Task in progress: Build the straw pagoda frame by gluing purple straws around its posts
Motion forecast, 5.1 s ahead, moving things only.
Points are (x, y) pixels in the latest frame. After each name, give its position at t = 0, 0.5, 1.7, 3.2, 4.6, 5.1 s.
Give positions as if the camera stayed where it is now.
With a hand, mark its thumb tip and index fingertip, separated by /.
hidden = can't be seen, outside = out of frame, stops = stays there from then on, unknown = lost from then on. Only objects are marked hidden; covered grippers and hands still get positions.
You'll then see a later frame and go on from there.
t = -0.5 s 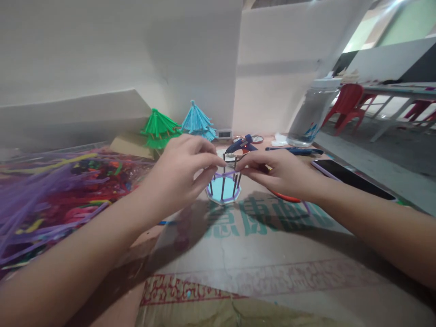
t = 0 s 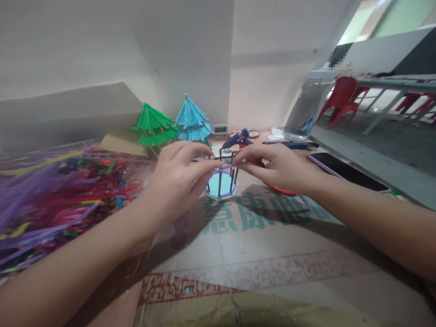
long purple straw: (303, 200) (303, 200) (304, 200) (232, 171) (269, 159) (254, 110)
red and yellow scissors: (278, 185) (278, 185) (278, 185) hidden hidden (275, 160)
left hand: (212, 169)/(221, 166) (211, 172)/(220, 170) (209, 174)/(219, 171) (212, 176)/(222, 165) (205, 162)/(208, 172) (178, 125)/(181, 141)

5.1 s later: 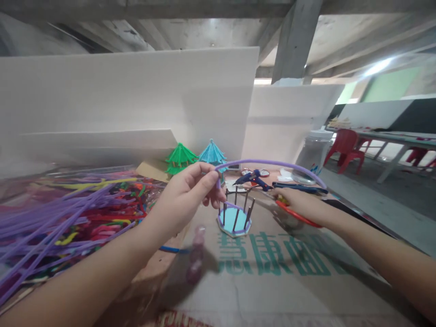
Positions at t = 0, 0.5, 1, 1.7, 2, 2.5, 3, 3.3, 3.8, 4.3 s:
long purple straw: (269, 163) (268, 137) (267, 197) (266, 199) (265, 198) (250, 223) (232, 252) stops
short purple straw piece: hidden hidden hidden hidden hidden (238, 202) (216, 181) (225, 194) hidden hidden
red and yellow scissors: (285, 202) (290, 194) (277, 228) (280, 231) (278, 230) (276, 226) (253, 277) (249, 266) stops
dark blue glue gun: (253, 178) (253, 178) (253, 178) (253, 178) (253, 178) (253, 178) (253, 178) (253, 178) (251, 177) (262, 170)
left hand: (220, 172)/(218, 182) (212, 163)/(211, 175) (239, 200)/(235, 212) (243, 206)/(237, 221) (243, 206)/(239, 216) (238, 210)/(237, 215) (216, 183)/(210, 187) (228, 202)/(224, 207) (224, 234)/(224, 239) (222, 225)/(222, 229)
right hand: (276, 203)/(275, 200) (276, 209)/(271, 186) (266, 251)/(255, 227) (260, 253)/(255, 229) (260, 246)/(254, 227) (256, 247)/(266, 237) (265, 282)/(253, 272) (260, 255)/(255, 252) (258, 184)/(259, 175) (258, 177)/(259, 179)

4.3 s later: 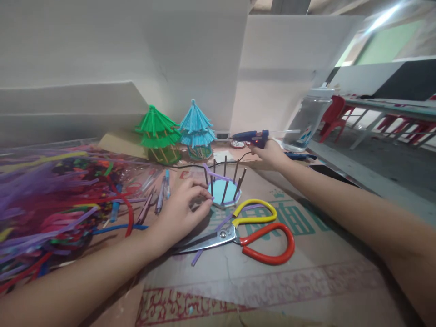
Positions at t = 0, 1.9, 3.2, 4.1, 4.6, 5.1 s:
dark blue glue gun: (253, 138) (281, 180) (277, 181) (257, 144) (238, 147) (238, 147)
right hand: (249, 146)/(250, 149) (263, 188)/(262, 173) (262, 187)/(262, 175) (251, 152)/(252, 151) (236, 155)/(238, 152) (261, 146)/(263, 148)

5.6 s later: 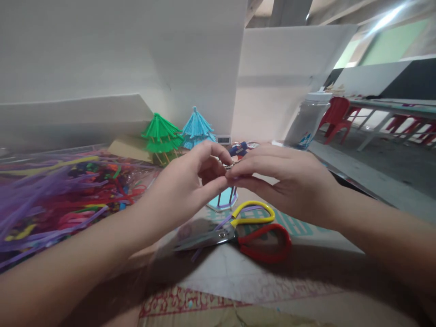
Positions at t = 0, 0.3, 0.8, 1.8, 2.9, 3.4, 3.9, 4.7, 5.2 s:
short purple straw piece: hidden hidden (224, 182) (221, 183) (218, 182) (223, 183) (226, 183) (221, 191) (219, 190)
left hand: (231, 180)/(228, 170) (227, 182)/(227, 168) (216, 174)/(221, 166) (211, 181)/(212, 181) (211, 180)/(212, 182) (209, 181)/(212, 181) (207, 193)/(206, 151) (215, 186)/(217, 179) (207, 190)/(210, 184)
right hand: (235, 182)/(229, 185) (230, 181)/(228, 184) (238, 178)/(231, 184) (235, 183)/(226, 188) (233, 185)/(226, 185) (238, 172)/(235, 173) (235, 192)/(229, 185) (227, 205)/(226, 201) (228, 200)/(226, 193)

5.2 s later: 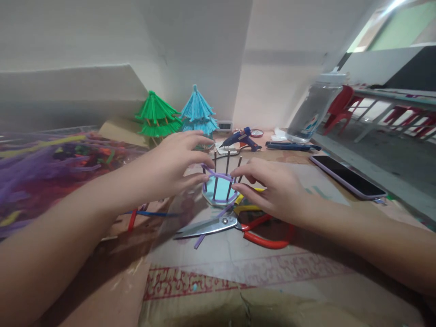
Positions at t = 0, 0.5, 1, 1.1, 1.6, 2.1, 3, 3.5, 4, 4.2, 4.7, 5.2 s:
left hand: (211, 176)/(213, 170) (213, 177)/(215, 173) (213, 174)/(216, 170) (213, 171)/(216, 170) (218, 171)/(218, 174) (220, 186)/(223, 175) (226, 188)/(232, 157) (197, 120)/(207, 129) (230, 166)/(232, 182) (242, 177)/(234, 182) (201, 128)/(204, 137) (237, 165)/(255, 190)
right hand: (234, 186)/(231, 179) (231, 179)/(228, 179) (238, 179)/(232, 179) (239, 180)/(231, 180) (239, 179)/(233, 179) (237, 181)/(230, 173) (237, 202)/(229, 198) (237, 205)/(229, 202) (248, 189)/(241, 162) (244, 196)/(225, 169) (338, 90)/(330, 91) (278, 178)/(263, 166)

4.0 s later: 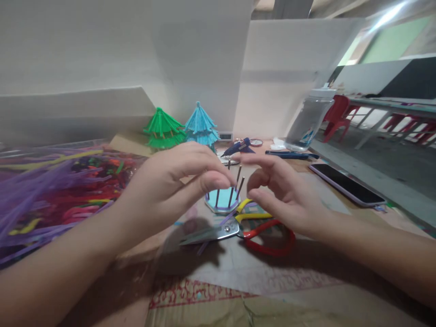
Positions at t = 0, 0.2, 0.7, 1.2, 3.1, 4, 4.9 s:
left hand: (230, 177)/(232, 191) (240, 187)/(234, 192) (205, 145)/(207, 151) (235, 176)/(253, 198) (217, 159)/(206, 173) (225, 185)/(224, 183) (222, 179)/(226, 181)
right hand: (247, 197)/(240, 172) (243, 204)/(226, 179) (320, 111)/(313, 112) (273, 187)/(259, 177) (273, 158)/(282, 166) (232, 187)/(232, 187) (236, 185)/(231, 186)

